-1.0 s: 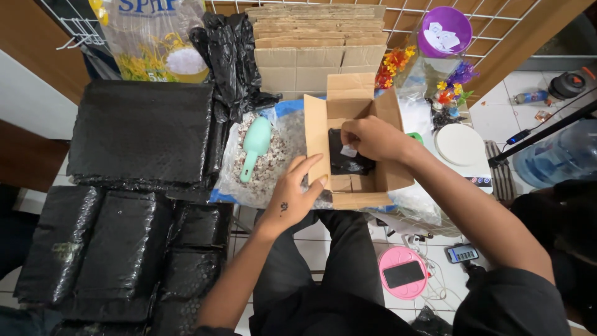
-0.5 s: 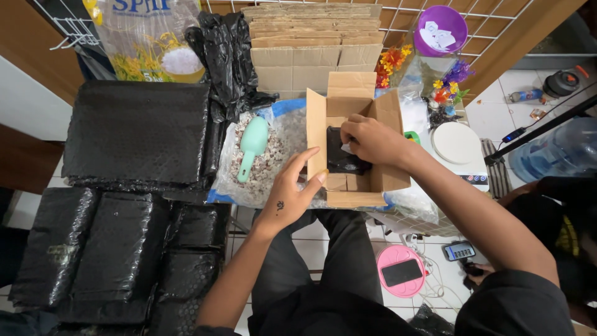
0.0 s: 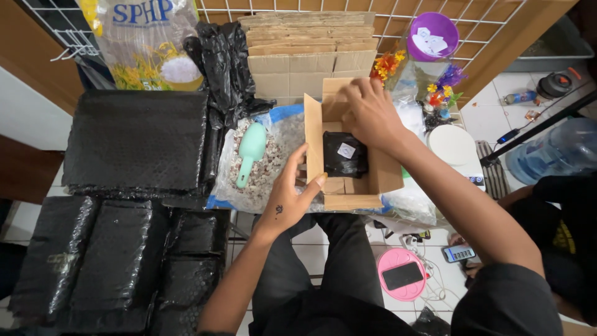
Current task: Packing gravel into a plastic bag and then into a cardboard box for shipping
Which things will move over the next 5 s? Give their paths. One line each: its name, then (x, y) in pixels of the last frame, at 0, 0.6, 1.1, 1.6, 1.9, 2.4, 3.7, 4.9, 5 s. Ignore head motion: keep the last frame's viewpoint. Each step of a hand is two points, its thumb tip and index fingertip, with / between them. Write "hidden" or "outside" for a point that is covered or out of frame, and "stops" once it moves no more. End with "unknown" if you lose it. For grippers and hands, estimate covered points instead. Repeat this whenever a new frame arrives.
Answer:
small brown cardboard box: (349, 152) (357, 156) (357, 157) (357, 161) (357, 161) (353, 157) stops
left hand: (322, 176)/(306, 144) (345, 184)/(332, 147) (348, 167)/(346, 160) (353, 131)/(351, 114) (352, 106)/(348, 107) (346, 95)/(340, 98) (333, 160)/(343, 154) (353, 216)/(353, 173) (358, 198)/(351, 175)
right hand: (348, 119)/(345, 93) (362, 128)/(357, 122) (369, 180)/(383, 141) (380, 186)/(380, 149) (381, 185)/(378, 142) (377, 189)/(362, 151) (368, 185)/(368, 165) (375, 183)/(379, 170) (379, 183)/(380, 173)

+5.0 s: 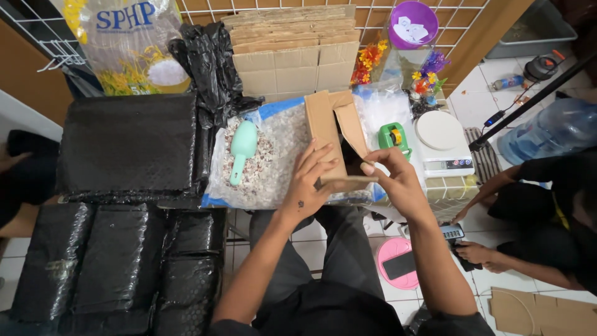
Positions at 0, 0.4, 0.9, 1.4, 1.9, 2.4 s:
left hand: (347, 184)/(339, 162) (331, 163)/(346, 161) (325, 149)/(319, 139) (315, 152)/(312, 123) (319, 144)/(316, 121) (313, 139)/(316, 121)
right hand: (367, 169)/(368, 159) (367, 164)/(369, 158) (340, 188)/(331, 166) (366, 114)/(365, 105) (346, 128)/(348, 121) (339, 127)/(345, 125)

